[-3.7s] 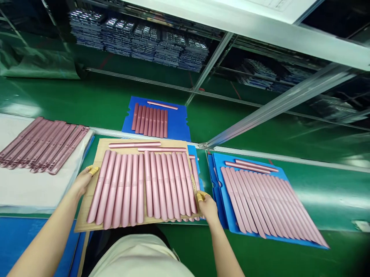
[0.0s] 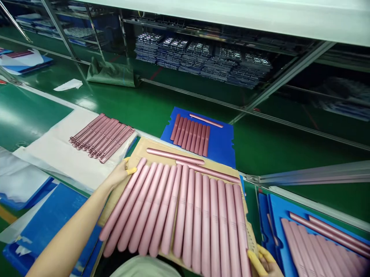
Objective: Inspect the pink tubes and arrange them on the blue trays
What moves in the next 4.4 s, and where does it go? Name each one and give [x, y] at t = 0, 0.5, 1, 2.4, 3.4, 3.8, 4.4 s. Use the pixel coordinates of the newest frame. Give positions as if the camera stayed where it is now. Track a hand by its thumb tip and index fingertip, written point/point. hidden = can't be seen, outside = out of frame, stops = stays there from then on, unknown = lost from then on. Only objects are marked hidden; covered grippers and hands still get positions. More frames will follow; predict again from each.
cardboard sheet with pink tubes: [179, 212] [182, 201] [179, 201] [183, 201] [185, 198] [183, 196] [185, 209]
left hand: [139, 168]/[137, 159] [144, 165]/[139, 154] [134, 235]/[146, 213] [157, 228]/[170, 209] [172, 220]/[183, 201] [144, 153]/[143, 150] [150, 157]/[151, 150]
right hand: [248, 248]/[252, 243] [242, 227]/[246, 224] [242, 240]/[248, 234] [164, 226]/[167, 209] [201, 205]/[200, 193] [250, 255]/[246, 249] [267, 272]/[262, 264]

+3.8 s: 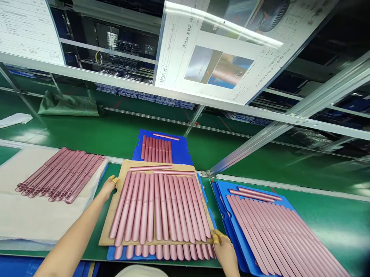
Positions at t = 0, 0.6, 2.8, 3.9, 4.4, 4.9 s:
cardboard sheet with pink tubes: [157, 203] [161, 211] [299, 239] stops
blue tray with pink tubes: [162, 252] [162, 252] [162, 252] [177, 217] [185, 212] [179, 221]
left hand: [118, 177]/[117, 175] [125, 180]/[124, 172] [121, 223]/[118, 211] [127, 199]/[123, 195] [118, 187]/[113, 180] [96, 191]/[95, 182]
right hand: [215, 234]/[213, 232] [223, 239]/[221, 235] [227, 243]/[223, 229] [219, 216]/[215, 210] [243, 204]/[238, 195] [246, 206]/[239, 194]

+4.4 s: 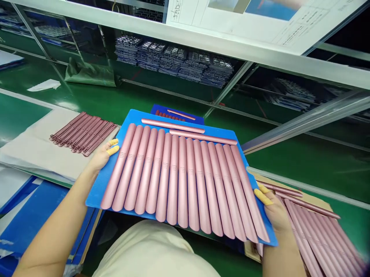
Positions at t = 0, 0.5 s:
blue tray with pink tubes: [178, 175] [167, 176]
left hand: [120, 146]/[118, 141] [99, 143]/[100, 137]

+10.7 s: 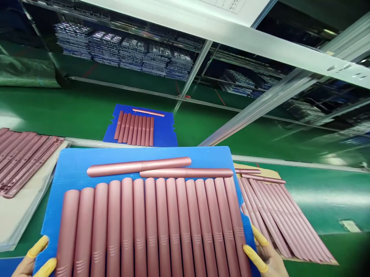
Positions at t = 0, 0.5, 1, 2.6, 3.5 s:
blue tray with pink tubes: [150, 227] [171, 235] [236, 239] [264, 201] [264, 201]
blue tray with pink tubes: hidden hidden [185, 220] [185, 220] [134, 210]
right hand: [243, 241]/[245, 221] outside/[285, 260] outside/[331, 271] unknown

